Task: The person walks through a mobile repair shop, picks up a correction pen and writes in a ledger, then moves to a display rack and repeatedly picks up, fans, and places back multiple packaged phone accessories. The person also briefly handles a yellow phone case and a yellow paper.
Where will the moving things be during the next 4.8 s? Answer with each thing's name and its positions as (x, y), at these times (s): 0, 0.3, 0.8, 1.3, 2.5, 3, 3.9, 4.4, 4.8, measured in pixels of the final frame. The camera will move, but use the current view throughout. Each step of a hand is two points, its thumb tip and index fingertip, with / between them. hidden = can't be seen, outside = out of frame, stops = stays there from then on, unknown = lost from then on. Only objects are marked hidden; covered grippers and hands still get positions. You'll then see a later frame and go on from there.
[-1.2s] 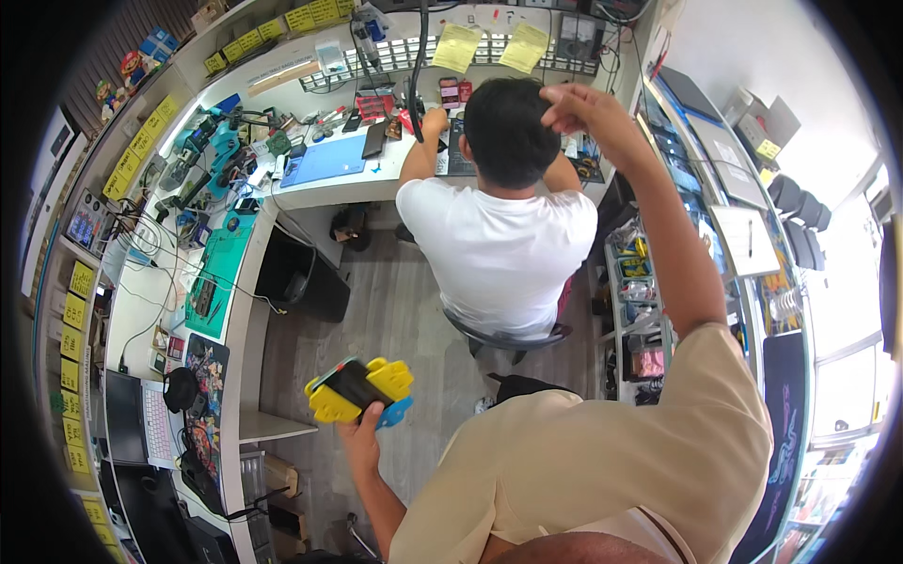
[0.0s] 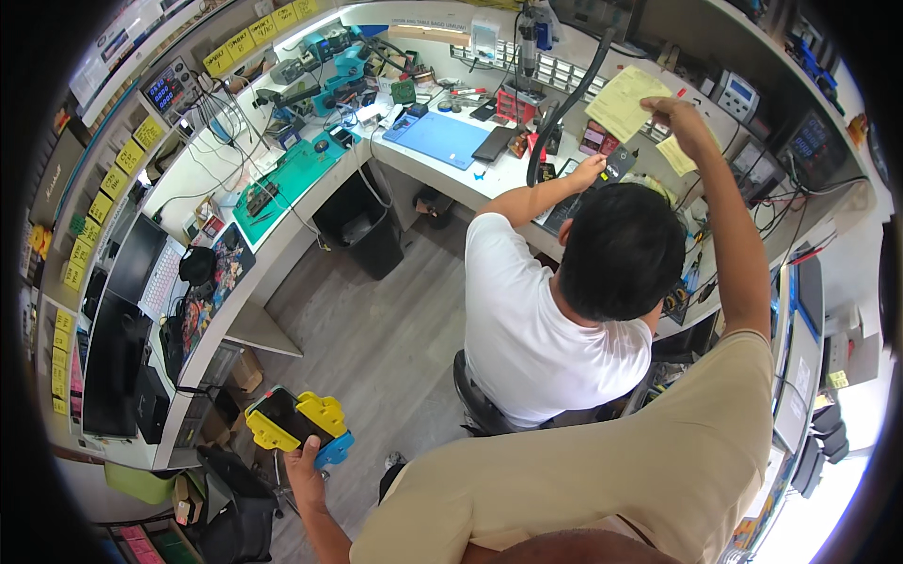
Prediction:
phone with yellow and blue clamps: (299, 424) (308, 404) (248, 541) outside hidden hidden hidden hidden hidden
yellow paper job order form: (626, 103) (604, 160) (247, 543) outside hidden hidden hidden hidden hidden
left hand: (315, 439)/(306, 419) (321, 424)/(320, 413) (259, 547)/(262, 535) outside unknown
right hand: (653, 97)/(641, 100) (611, 172)/(632, 177) (237, 548)/(230, 541) outside unknown

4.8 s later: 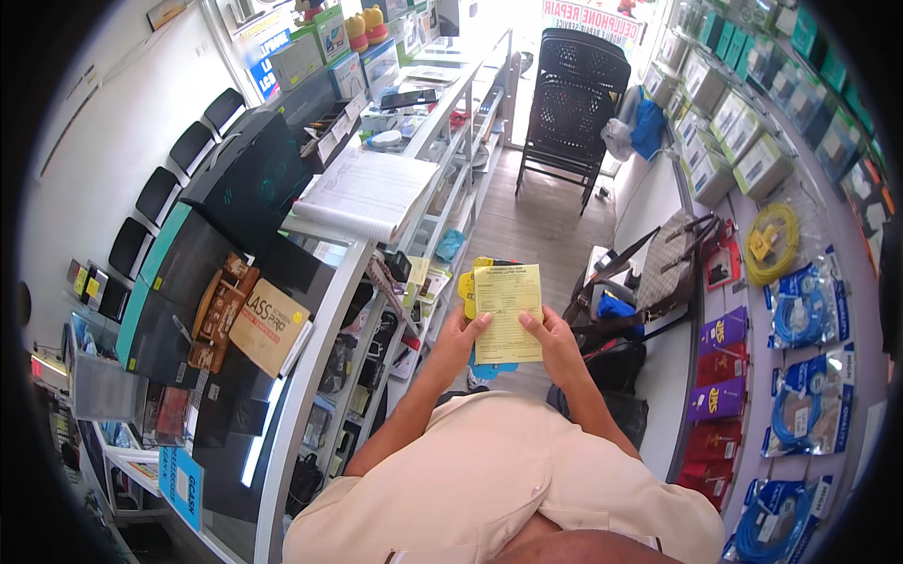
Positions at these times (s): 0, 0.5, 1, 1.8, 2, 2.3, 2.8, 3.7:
phone with yellow and blue clamps: (471, 303) (466, 165) (473, 62) (449, 54) stops
yellow paper job order form: (508, 313) (496, 169) (468, 48) (446, 47) stops
left hand: (489, 315)/(491, 304) (482, 173)/(483, 171) (467, 57)/(467, 57) (425, 57)/(423, 65) (444, 55)/(437, 62) (481, 86)/(475, 93) (496, 159)/(486, 168) (446, 135)/(440, 141)
right hand: (525, 313)/(516, 305) (548, 163)/(527, 175) (540, 99)/(528, 109) (505, 68)/(498, 76) (494, 56)/(493, 64) (482, 56)/(490, 66) (483, 111)/(482, 120) (393, 74)/(387, 75)

